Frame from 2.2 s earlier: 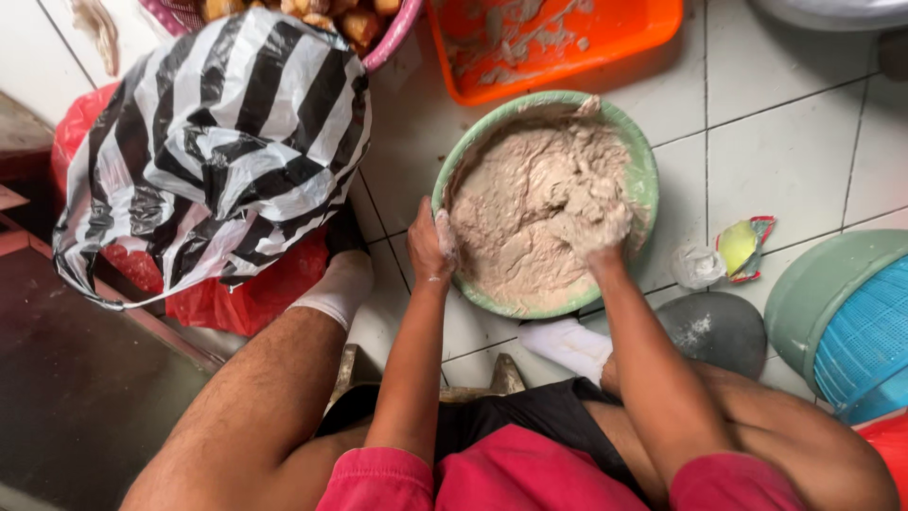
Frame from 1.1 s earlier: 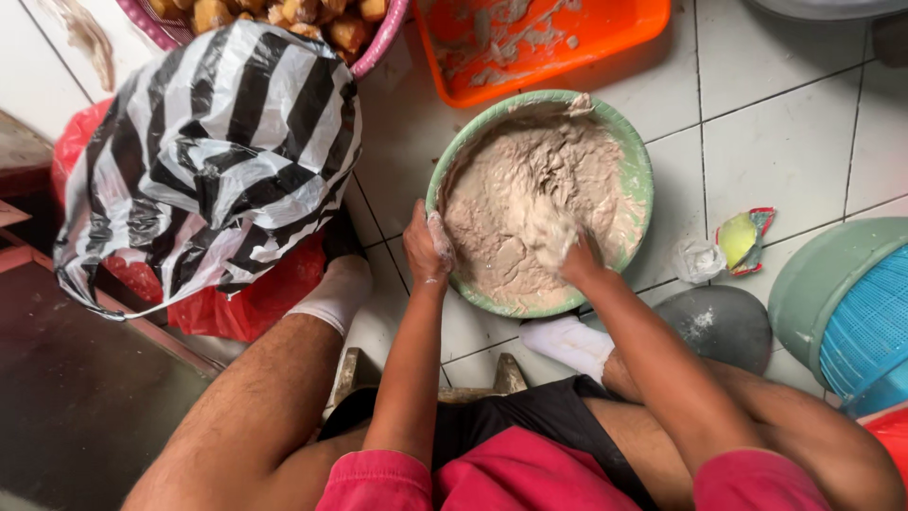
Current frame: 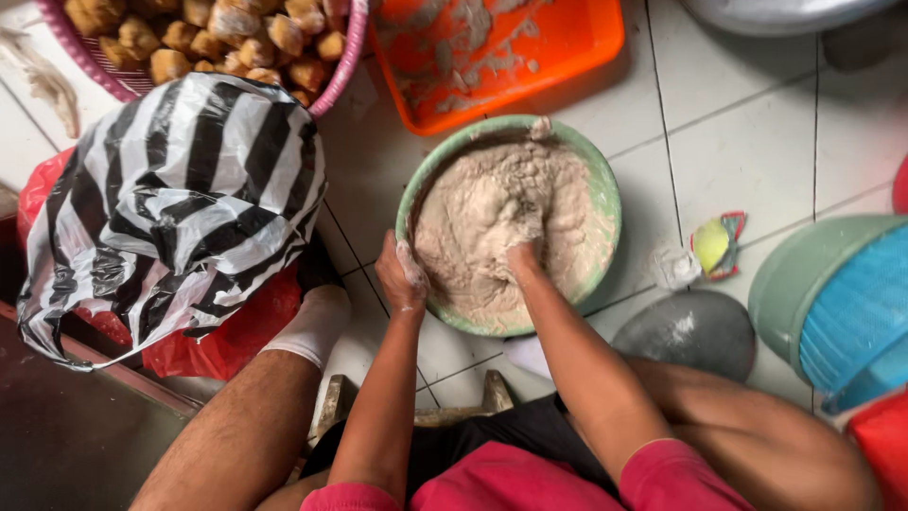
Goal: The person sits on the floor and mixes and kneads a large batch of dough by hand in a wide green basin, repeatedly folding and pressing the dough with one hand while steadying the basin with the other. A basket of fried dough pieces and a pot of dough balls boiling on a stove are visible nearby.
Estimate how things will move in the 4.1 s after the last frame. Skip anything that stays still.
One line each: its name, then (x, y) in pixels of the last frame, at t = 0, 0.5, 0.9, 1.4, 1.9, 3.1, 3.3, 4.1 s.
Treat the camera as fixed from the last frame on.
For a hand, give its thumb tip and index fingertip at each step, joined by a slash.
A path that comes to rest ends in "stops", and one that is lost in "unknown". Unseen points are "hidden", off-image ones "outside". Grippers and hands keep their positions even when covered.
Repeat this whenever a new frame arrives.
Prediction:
left hand: (403, 238)/(405, 236) (401, 236)/(400, 225) (401, 232)/(406, 231) (407, 257)/(407, 258) (403, 264)/(407, 265) (404, 251)/(410, 248) (403, 251)/(411, 249) (404, 243)/(410, 246)
right hand: (486, 234)/(494, 224) (486, 233)/(494, 216) (504, 307)/(494, 285) (551, 188)/(555, 176) (489, 194)/(493, 185) (529, 198)/(533, 178) (470, 240)/(475, 223) (492, 223)/(493, 207)

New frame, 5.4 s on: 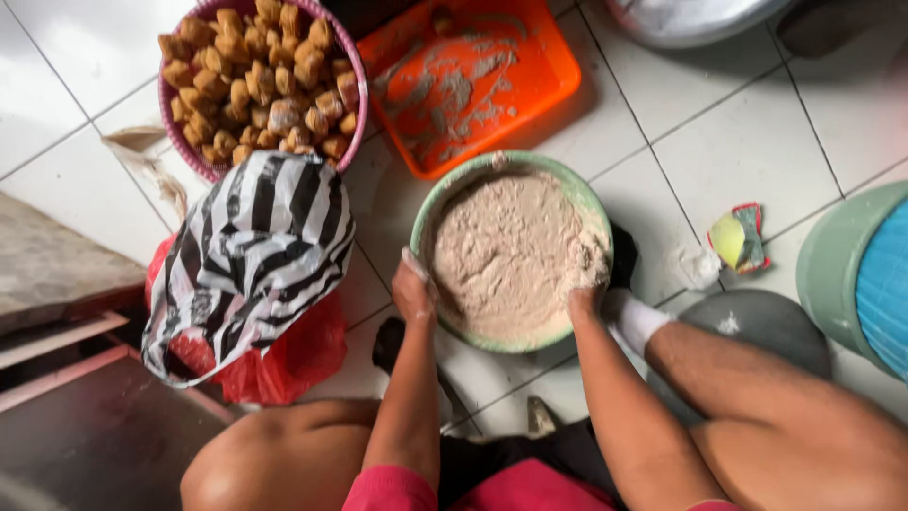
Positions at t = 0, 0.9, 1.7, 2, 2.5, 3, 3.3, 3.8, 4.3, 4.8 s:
batch of sticky beige dough: (511, 257) (496, 244) (495, 273) (502, 270) (504, 265) (494, 260) (499, 258) (513, 277) (516, 275) (523, 257)
left hand: (406, 243)/(413, 244) (405, 272)/(416, 282) (399, 254)/(403, 255) (402, 261)/(406, 265) (409, 262)/(400, 258) (402, 248)/(412, 251) (404, 250)/(408, 253) (412, 258)/(422, 260) (407, 254)/(418, 249) (410, 239)/(414, 244)
right hand: (582, 253)/(592, 242) (474, 241)/(495, 237) (549, 242)/(552, 217) (548, 227)/(549, 208) (524, 205)/(523, 194) (486, 262)/(484, 256) (534, 247)/(533, 237) (507, 227)/(510, 227) (503, 280)/(505, 277) (584, 305)/(583, 293)

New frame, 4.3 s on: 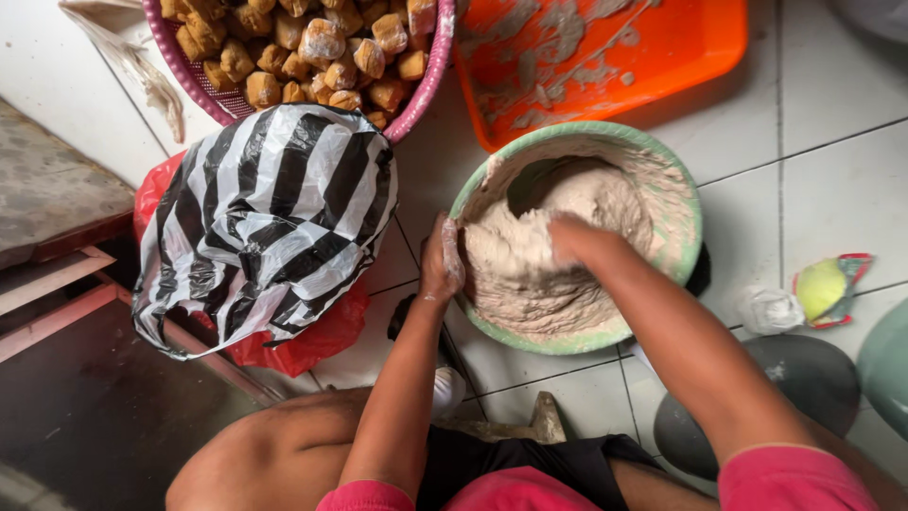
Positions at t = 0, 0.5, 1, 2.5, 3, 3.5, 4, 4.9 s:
batch of sticky beige dough: (559, 250) (570, 228) (561, 224) (569, 214) (579, 207) (577, 210) (579, 204) (571, 209)
left hand: (450, 220)/(461, 212) (456, 202)/(457, 203) (458, 233)/(432, 199) outside/(590, 477) outside/(612, 507) outside outside/(597, 505) outside/(553, 494)
right hand: (544, 253)/(545, 248) (625, 297)/(625, 283) (532, 215)/(537, 209) (570, 209)/(580, 188) (580, 214)/(597, 200) (593, 213)/(605, 194) (586, 222)/(598, 209) (563, 234)/(577, 226)

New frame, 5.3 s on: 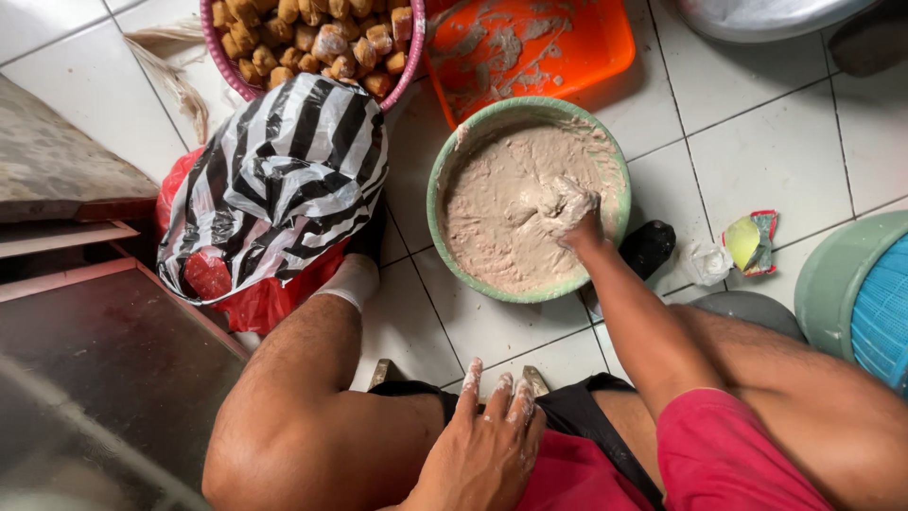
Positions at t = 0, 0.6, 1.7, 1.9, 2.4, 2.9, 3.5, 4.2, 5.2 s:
batch of sticky beige dough: (529, 209) (527, 207) (528, 210) (528, 211) (529, 208) (527, 209) (528, 209) (527, 207) (537, 238)
left hand: (530, 438)/(528, 402) (507, 408)/(503, 373) (516, 441)/(511, 401) (511, 443)/(509, 406) (511, 431)/(509, 390) (511, 448)/(510, 404) (509, 440)/(510, 395) (489, 438)/(500, 393) (547, 208)/(549, 179)
right hand: (542, 215)/(552, 205) (519, 223)/(532, 212) (539, 182)/(544, 174) (524, 183)/(526, 178) (577, 184)/(578, 181) (550, 203)/(554, 193) (531, 201)/(541, 191) (556, 195)/(562, 190) (633, 185)/(628, 181)

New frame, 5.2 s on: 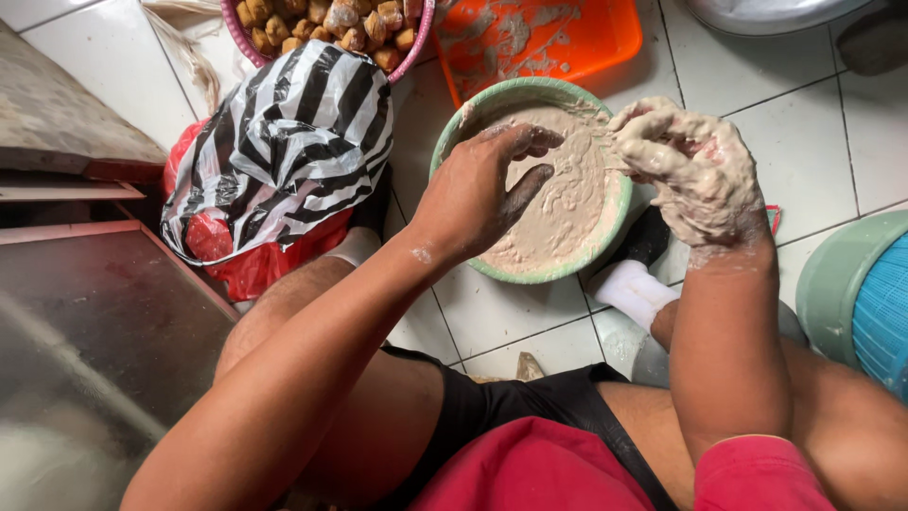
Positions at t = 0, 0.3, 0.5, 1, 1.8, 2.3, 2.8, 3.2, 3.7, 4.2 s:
left hand: (548, 172)/(551, 144) (566, 165)/(578, 124) (567, 171)/(569, 133) (563, 170)/(563, 149) (488, 161)/(481, 152) (412, 198)/(403, 188) (381, 274)/(338, 262) (395, 261)/(360, 234) (396, 255)/(365, 226) (329, 220)/(340, 185)
right hand: (635, 151)/(630, 148) (637, 156)/(628, 158) (625, 163)/(618, 164) (612, 167)/(609, 172) (661, 140)/(651, 137) (569, 197)/(576, 191) (546, 185)/(551, 174) (558, 184)/(563, 179) (548, 182)/(556, 169) (560, 181)/(568, 173)

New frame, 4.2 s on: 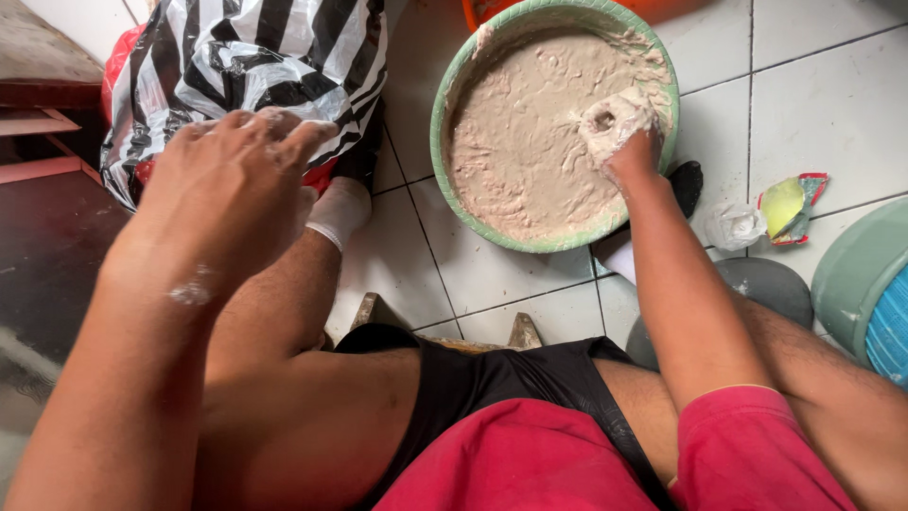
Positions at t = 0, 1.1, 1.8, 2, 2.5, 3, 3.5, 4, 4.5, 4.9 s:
left hand: (302, 178)/(316, 130) (310, 193)/(334, 144) (311, 192)/(343, 149) (313, 200)/(345, 152) (315, 199)/(342, 161) (326, 195)/(353, 157) (330, 200)/(359, 156) (331, 202)/(340, 166) (333, 198)/(341, 165) (392, 199)/(399, 132)
right hand: (586, 123)/(596, 113) (586, 127)/(600, 110) (581, 128)/(595, 117) (587, 128)/(601, 113) (567, 123)/(575, 117) (592, 127)/(593, 126) (572, 125)/(585, 110) (580, 125)/(584, 122) (598, 132)/(601, 128) (628, 122)/(629, 119)

